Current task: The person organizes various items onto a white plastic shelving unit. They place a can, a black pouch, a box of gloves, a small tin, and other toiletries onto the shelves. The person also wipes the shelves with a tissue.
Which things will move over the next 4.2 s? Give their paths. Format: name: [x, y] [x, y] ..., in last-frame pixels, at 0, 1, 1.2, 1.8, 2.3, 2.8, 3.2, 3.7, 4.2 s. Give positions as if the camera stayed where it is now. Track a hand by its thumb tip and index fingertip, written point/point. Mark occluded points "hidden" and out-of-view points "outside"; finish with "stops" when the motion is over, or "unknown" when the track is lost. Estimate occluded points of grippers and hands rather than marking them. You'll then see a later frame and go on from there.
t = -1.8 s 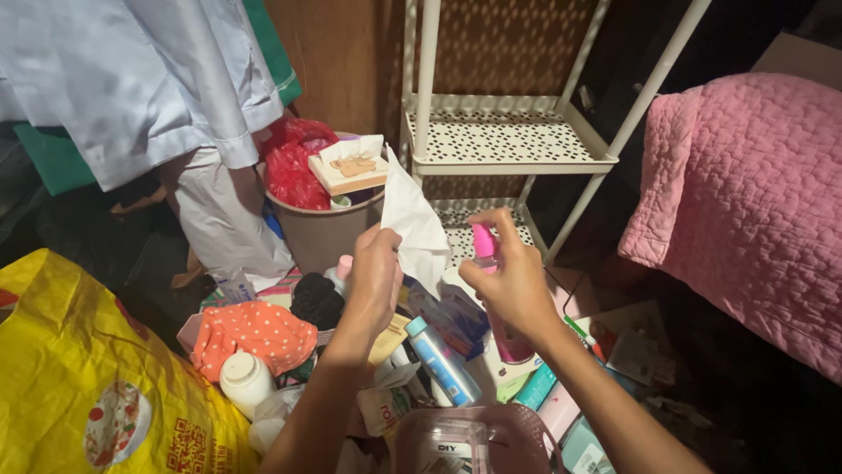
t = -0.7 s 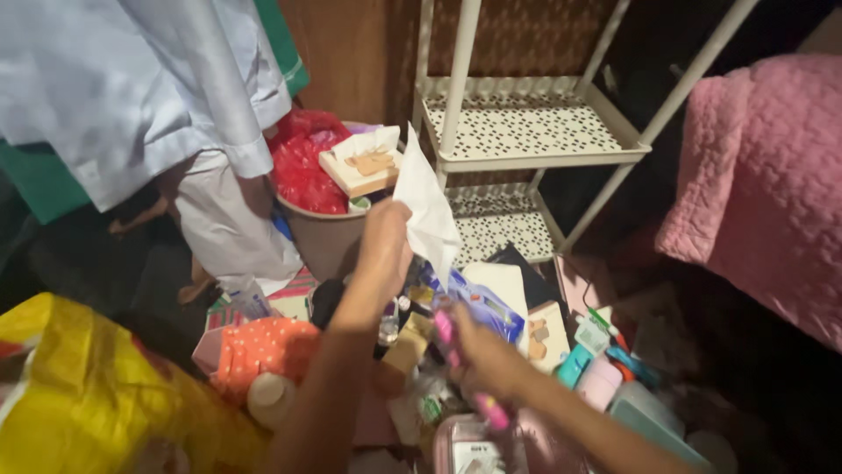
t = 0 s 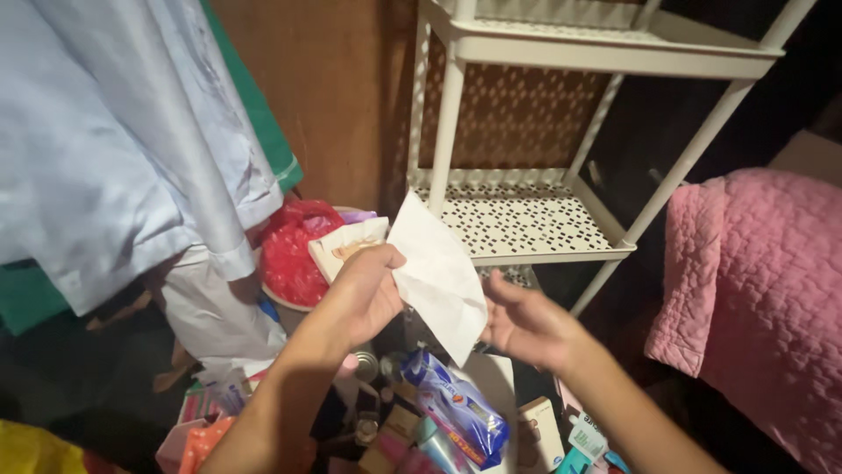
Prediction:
white tissue: [438, 276] [517, 297] [539, 265] [458, 304] [456, 290] [439, 285] [536, 274] [418, 279] [528, 278]
left hand: [401, 259]/[428, 250] [427, 301]/[432, 307] [421, 287]/[424, 285] [432, 305]/[425, 284] [436, 286]/[445, 285] [416, 306]/[425, 309] [407, 294]/[424, 295] [426, 293]/[433, 292] [417, 288]/[429, 290]
right hand: [494, 271]/[466, 280] [533, 292]/[534, 287] [554, 273]/[556, 259] [463, 310]/[451, 321] [480, 294]/[455, 296] [443, 304]/[435, 296] [517, 296]/[526, 300] [432, 296]/[417, 278] [528, 300]/[523, 283]

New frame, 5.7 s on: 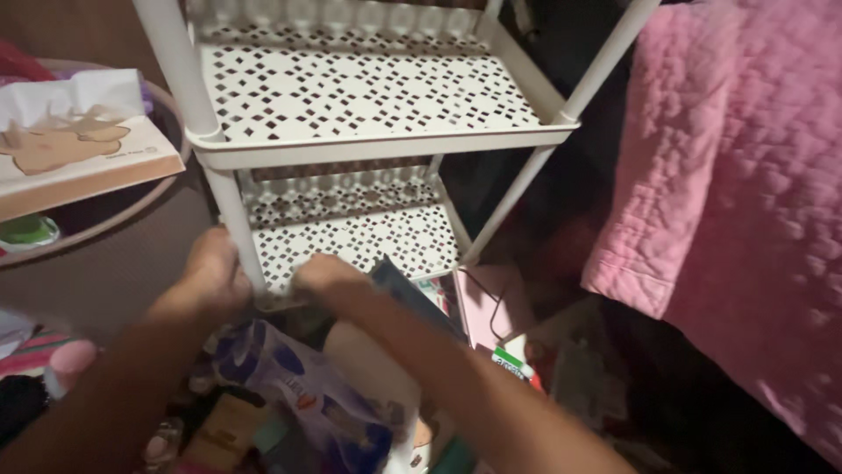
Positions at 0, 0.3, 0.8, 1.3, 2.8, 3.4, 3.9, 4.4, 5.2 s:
white tissue: hidden hidden hidden hidden [233, 212] [271, 277] [482, 221] [482, 180] [494, 177]
left hand: [244, 232]/[267, 224] [241, 223]/[264, 213] [262, 238]/[280, 227] [244, 238]/[267, 227] [212, 116]/[194, 101] [192, 113]/[171, 92] [364, 197]/[361, 109] [323, 233]/[372, 121] [317, 226]/[379, 127]
right hand: [300, 302]/[306, 296] [402, 261]/[401, 256] [324, 255]/[325, 255] [417, 214]/[410, 200] [248, 194]/[243, 175] [265, 285]/[261, 266] [507, 216]/[501, 218] [496, 183]/[492, 179] [518, 171]/[519, 158]

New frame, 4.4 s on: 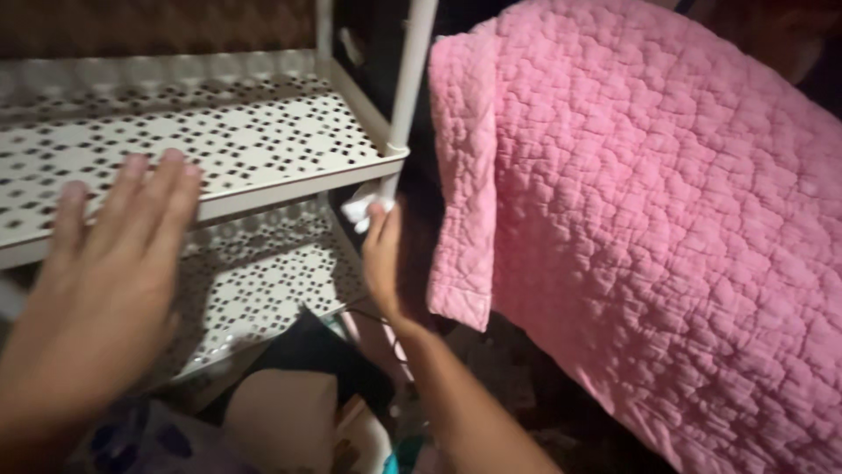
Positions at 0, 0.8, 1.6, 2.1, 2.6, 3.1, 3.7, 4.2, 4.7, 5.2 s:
white tissue: [364, 207] [371, 202] [217, 264] [198, 285] [180, 304] [163, 321] [342, 253] [217, 297] [255, 272] outside
left hand: [169, 292]/[183, 171] [159, 286]/[198, 176] outside outside/[26, 225] outside/[39, 217] outside/[4, 219] outside outside outside [77, 469]/[91, 473]
right hand: [377, 207]/[377, 204] [389, 192]/[394, 179] [222, 291]/[218, 290] [147, 297]/[140, 286] [304, 245]/[311, 248] [166, 371]/[170, 366] [339, 293]/[342, 285] [227, 332]/[223, 323] [273, 294]/[269, 278] outside

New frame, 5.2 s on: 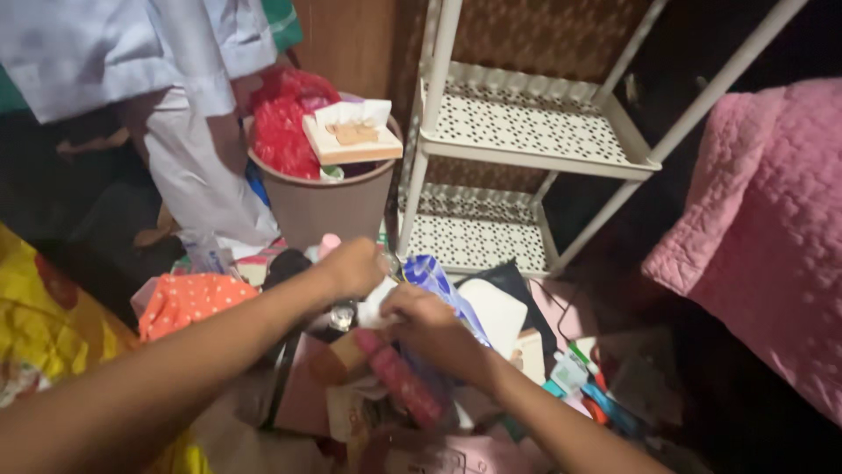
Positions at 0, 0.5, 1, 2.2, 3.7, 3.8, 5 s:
food can with red and yellow label: [384, 260] [384, 260] [384, 260] [474, 229] [506, 203] [502, 201] [440, 219]
food can with silver lid: [348, 252] [348, 252] [348, 252] [343, 263] [443, 197] stops
black plastic mailer pouch: [513, 292] [513, 292] [513, 292] [513, 292] [513, 292] [513, 292] [499, 267]
left hand: [381, 271]/[380, 278] [373, 374]/[371, 361] [309, 229]/[306, 230] [376, 278]/[371, 259] [446, 230]/[451, 203] [445, 220]/[447, 191] [469, 288]/[474, 281]
right hand: [387, 332]/[378, 315] [458, 335]/[450, 340] [418, 251]/[415, 255] [483, 244]/[489, 207] [492, 221]/[511, 189] [491, 217]/[509, 191] [509, 286]/[507, 276]

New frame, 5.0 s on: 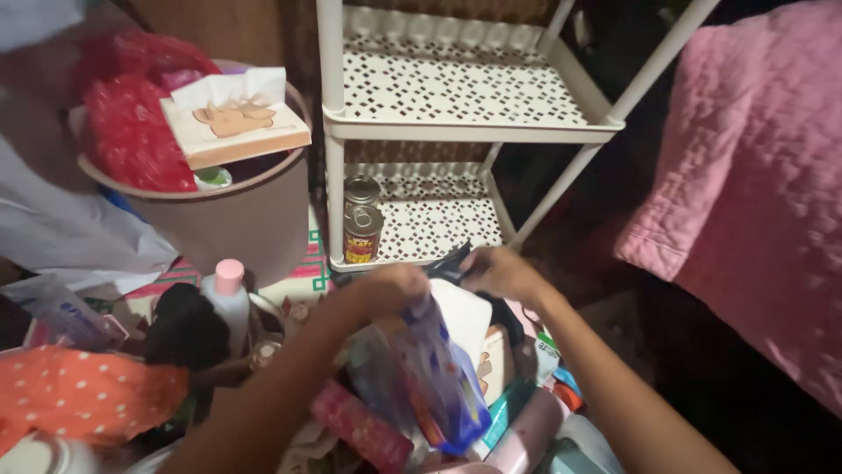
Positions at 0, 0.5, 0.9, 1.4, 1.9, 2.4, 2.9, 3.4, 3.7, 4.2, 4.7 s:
black plastic mailer pouch: [450, 270] [400, 296] [428, 293] [427, 263] [415, 337] [401, 307] [407, 319] [395, 374] [402, 345] [382, 305] [384, 314]
left hand: [421, 296]/[426, 286] [423, 339]/[420, 337] [386, 282]/[365, 260] [368, 301]/[373, 289] [404, 321]/[399, 310] [404, 270]/[401, 271] [425, 258]/[427, 262] [392, 329]/[387, 335] [406, 300]/[398, 295] [383, 296]/[364, 265] [383, 286]/[376, 260]
right hand: [465, 286]/[462, 274] [446, 304]/[450, 300] [481, 203]/[464, 219] [503, 272]/[487, 260] [446, 288]/[441, 284] [422, 289]/[423, 275] [429, 258]/[418, 260] [447, 320]/[440, 321] [442, 289]/[429, 278] [389, 304]/[393, 287] [389, 310]/[405, 282]

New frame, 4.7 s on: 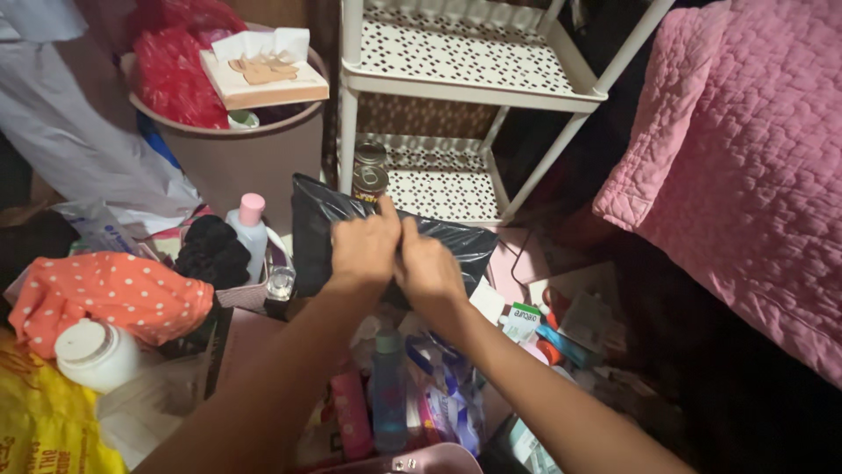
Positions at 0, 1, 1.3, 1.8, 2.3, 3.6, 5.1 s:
black plastic mailer pouch: [388, 248] [402, 246] [392, 239] [408, 267] [413, 262] [422, 261] [394, 216]
left hand: [386, 236]/[381, 211] [350, 182]/[364, 145] [340, 186]/[367, 152] [390, 251]/[388, 231] [362, 223]/[367, 226] [356, 216]/[350, 222] [367, 150]/[378, 168]
right hand: [391, 256]/[407, 230] [487, 212]/[493, 193] [490, 210]/[496, 170] [414, 246]/[411, 223] [393, 262]/[398, 262] [378, 283]/[401, 280] [400, 200]/[400, 173]

